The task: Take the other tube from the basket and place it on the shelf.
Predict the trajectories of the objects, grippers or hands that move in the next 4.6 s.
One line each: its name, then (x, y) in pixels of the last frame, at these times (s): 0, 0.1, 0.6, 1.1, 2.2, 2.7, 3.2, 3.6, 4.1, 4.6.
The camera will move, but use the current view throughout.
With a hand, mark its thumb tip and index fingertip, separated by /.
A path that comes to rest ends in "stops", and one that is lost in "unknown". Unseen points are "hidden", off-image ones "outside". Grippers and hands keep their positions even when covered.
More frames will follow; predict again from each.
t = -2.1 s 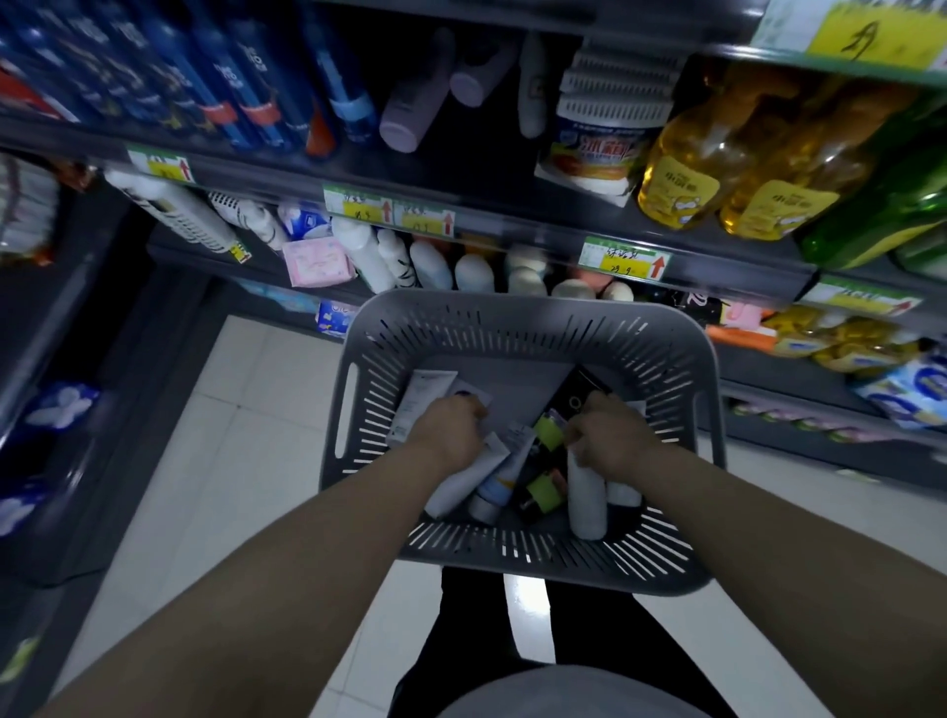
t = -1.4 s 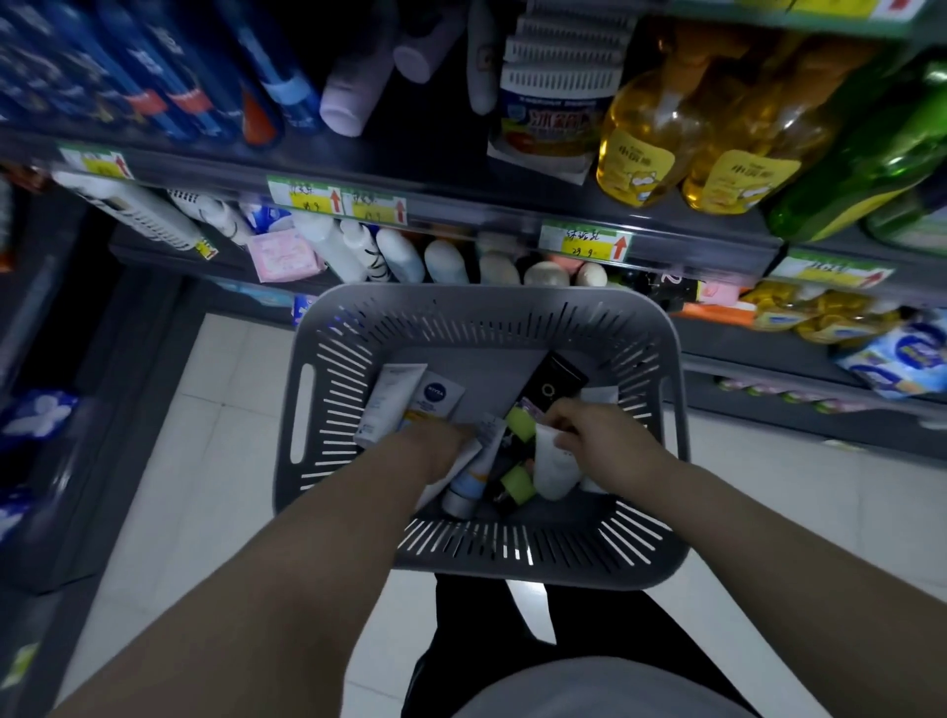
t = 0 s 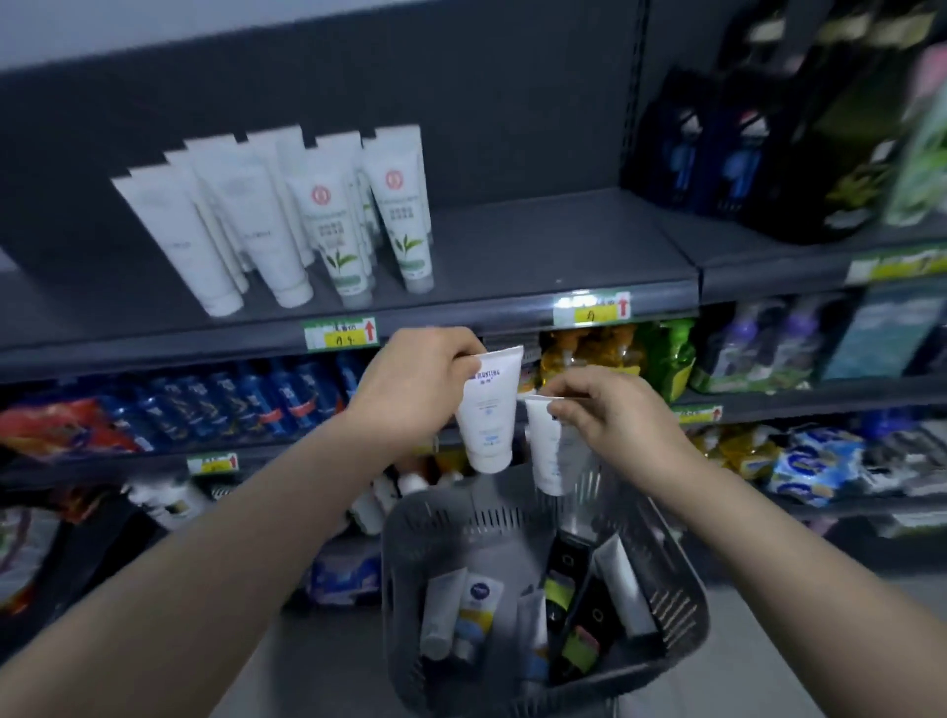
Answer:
white tube with blue logo: (490, 410) (486, 374) (497, 155) (485, 177) (477, 150) stops
white tube with blue logo: (552, 446) (555, 409) (551, 207) (518, 212) (481, 226) stops
white tube with blue logo: (624, 586) (624, 586) (624, 586) (624, 586) (624, 586) (624, 586) (624, 586) (624, 586) (624, 586) (628, 631)
left hand: (472, 352)/(484, 358) (471, 308)/(485, 315) (463, 107)/(482, 124) (460, 140)/(475, 152) (413, 143)/(440, 130) (460, 367)/(470, 352) (462, 583)/(460, 566) (486, 585)/(492, 591) (493, 583)/(493, 577) (479, 598)/(462, 579)
right hand: (551, 406)/(540, 400) (551, 362)/(542, 357) (549, 143)/(540, 143) (517, 151)/(505, 152) (525, 204)/(504, 191) (554, 393)/(536, 371) (606, 558)/(581, 538) (619, 550)/(595, 526) (602, 569)/(594, 554) (588, 565)/(584, 562)

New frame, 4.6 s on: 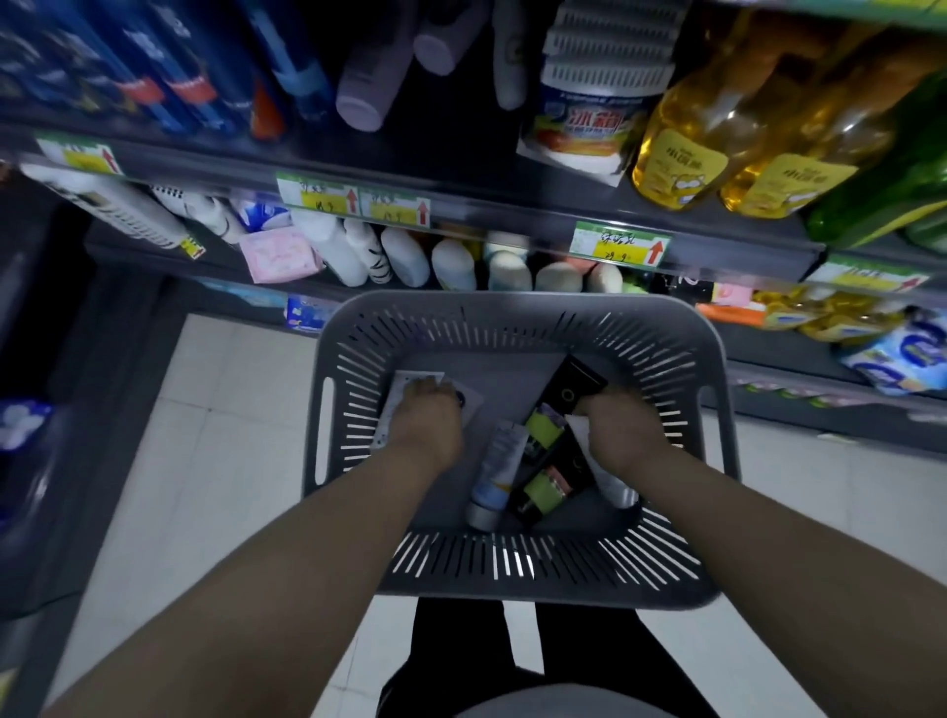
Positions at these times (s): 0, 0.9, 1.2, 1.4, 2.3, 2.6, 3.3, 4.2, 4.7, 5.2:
white tube with blue logo: (400, 403) (456, 425) (453, 437) (448, 428) hidden hidden hidden hidden hidden hidden
white tube with blue logo: (604, 465) (548, 451) (552, 453) (554, 457) (815, 421) hidden hidden hidden hidden hidden
right hand: (592, 422)/(588, 412) (548, 426)/(533, 419) (551, 428)/(535, 424) (558, 435)/(537, 435) (893, 197)/(866, 103) unknown

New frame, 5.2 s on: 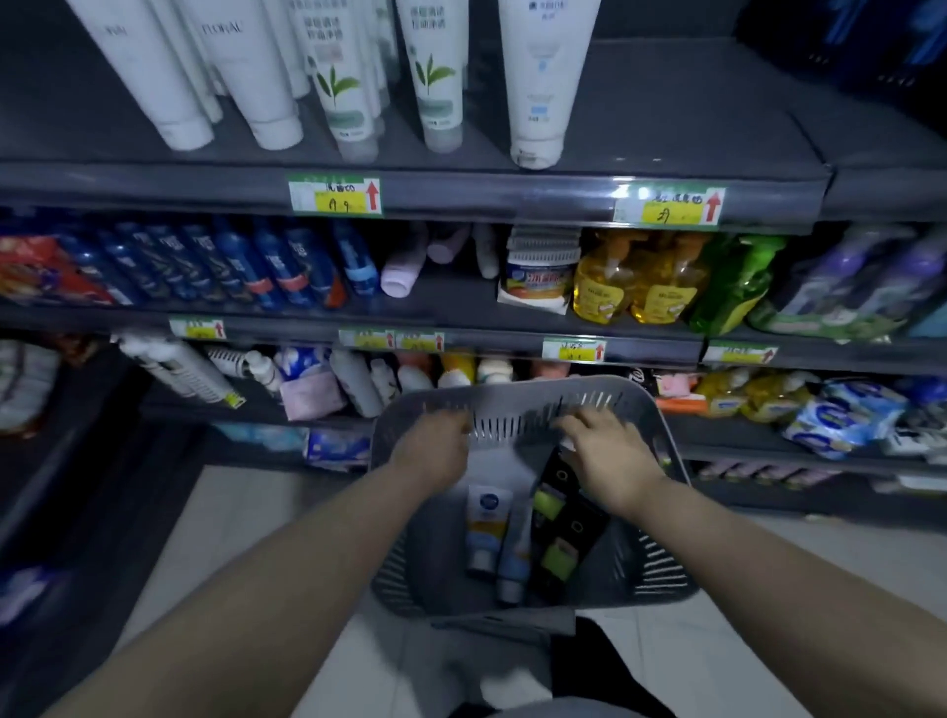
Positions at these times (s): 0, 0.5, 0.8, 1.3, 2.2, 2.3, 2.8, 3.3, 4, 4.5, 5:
Nivea Men tube: (485, 527) (485, 527) (485, 527) (487, 521) (492, 531) (489, 523) (469, 464) (526, 350) outside outside outside
Nivea Men tube: (516, 549) (516, 549) (512, 551) (548, 523) (574, 505) (571, 501) (552, 470) (651, 378) (875, 53) (736, 47) (652, 60)
left hand: (458, 441)/(462, 440) (456, 516)/(452, 518) (448, 522)/(447, 523) (468, 510)/(463, 506) (493, 515)/(468, 496) (488, 502)/(470, 495) (451, 446)/(450, 445) (524, 300)/(543, 289) outside outside outside
right hand: (568, 452)/(555, 416) (540, 502)/(518, 495) (523, 506)/(517, 502) (555, 478)/(555, 486) (579, 482)/(560, 468) (576, 480)/(561, 465) (565, 451)/(544, 442) (679, 331)/(652, 309) outside outside outside

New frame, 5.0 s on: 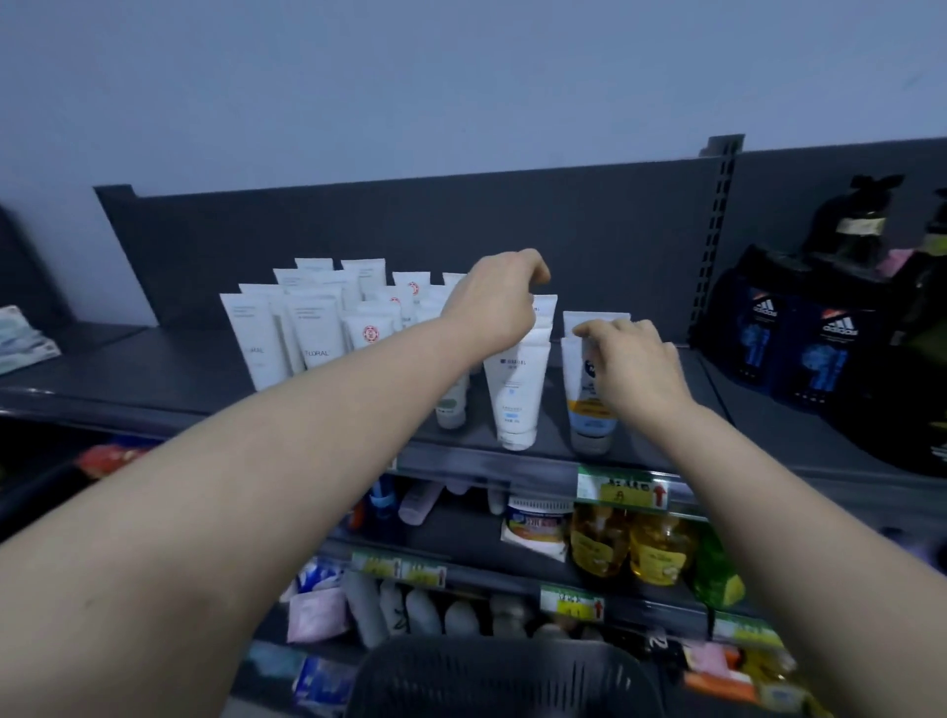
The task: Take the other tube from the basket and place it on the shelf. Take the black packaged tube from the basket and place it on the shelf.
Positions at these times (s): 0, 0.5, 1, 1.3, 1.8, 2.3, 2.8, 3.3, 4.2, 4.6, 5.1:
left hand: (516, 288)/(539, 273) (457, 399)/(487, 364) (434, 652)/(443, 639) outside outside outside outside outside outside outside outside
right hand: (605, 355)/(581, 327) (595, 459)/(591, 413) (595, 701)/(587, 645) outside outside/(582, 716) outside outside outside outside outside outside

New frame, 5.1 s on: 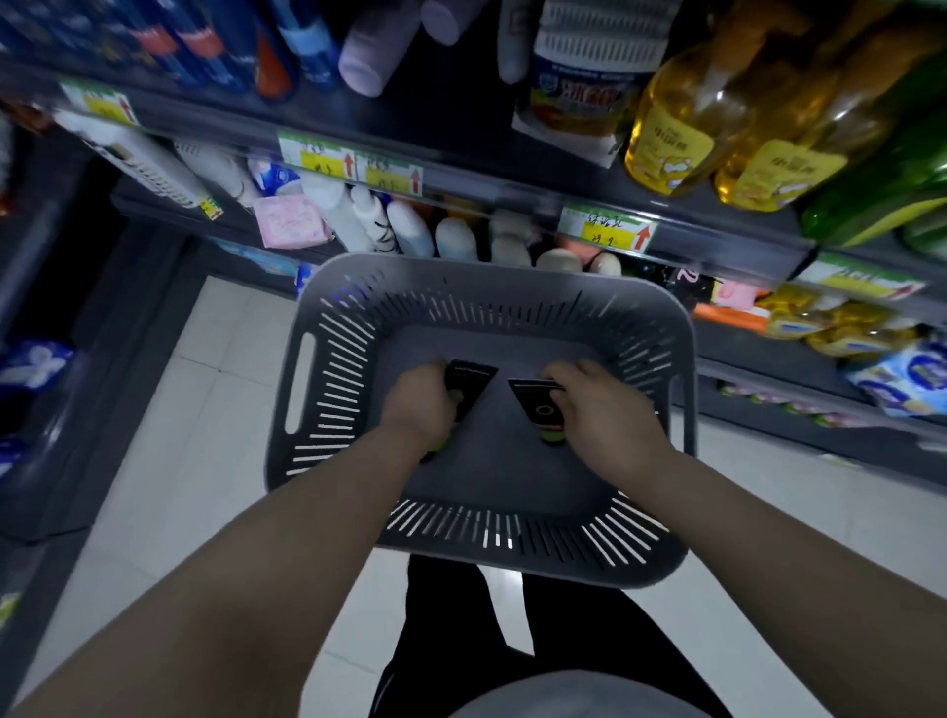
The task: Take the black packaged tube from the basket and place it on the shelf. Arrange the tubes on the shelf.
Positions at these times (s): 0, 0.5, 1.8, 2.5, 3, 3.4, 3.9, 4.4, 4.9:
black and green tube: (462, 397) (435, 399) hidden hidden hidden hidden hidden hidden hidden
left hand: (454, 392)/(447, 381) (438, 348)/(443, 335) unknown
right hand: (556, 388)/(542, 372) (594, 402)/(574, 374) unknown

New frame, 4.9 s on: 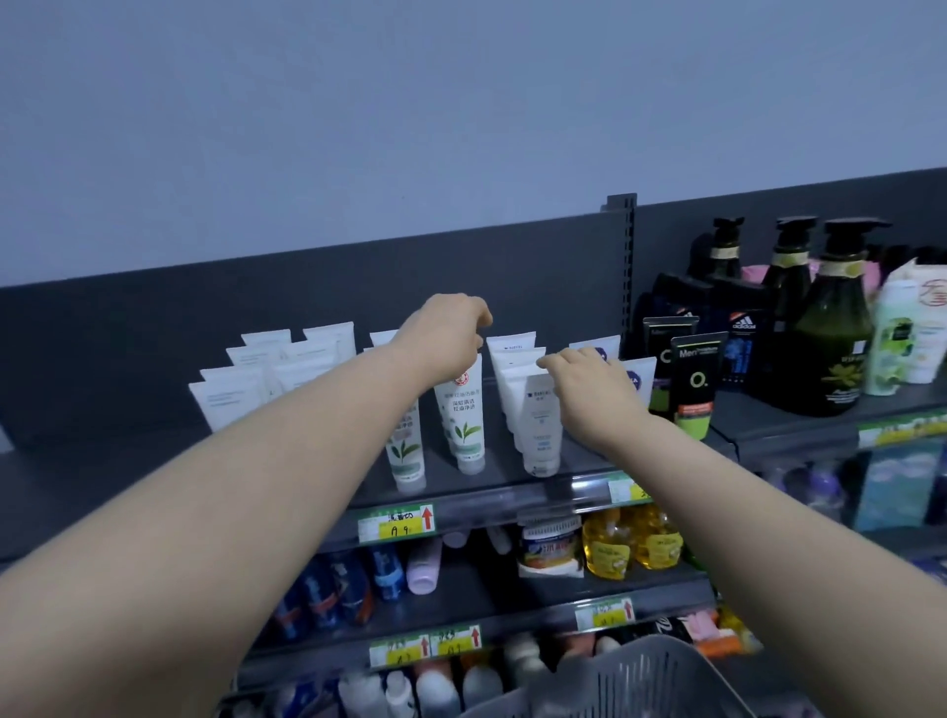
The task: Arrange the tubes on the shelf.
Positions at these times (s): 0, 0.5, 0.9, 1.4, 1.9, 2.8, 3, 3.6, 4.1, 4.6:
white tube with blue logo: (512, 342) (512, 342) (517, 341) (524, 340) (531, 338) (504, 338) stops
white tube with green leaf: hidden hidden hidden hidden hidden (452, 367) (452, 367) (452, 367) (450, 385) (445, 385)
left hand: (472, 329)/(486, 313) (488, 327)/(504, 319) (526, 357)/(525, 357) (530, 374)/(528, 362) (519, 355)/(516, 345) (495, 320)/(496, 303) (460, 299)/(464, 285) (422, 320)/(431, 308) (441, 361)/(445, 351) (441, 331)/(441, 335)
right hand: (574, 386)/(545, 360) (568, 375)/(539, 373) (603, 349)/(573, 329) (596, 349)/(566, 330) (593, 342)/(568, 325) (571, 326)/(548, 314) (509, 320)/(487, 315) (473, 363)/(462, 370) (541, 348)/(516, 334) (515, 334)/(495, 329)

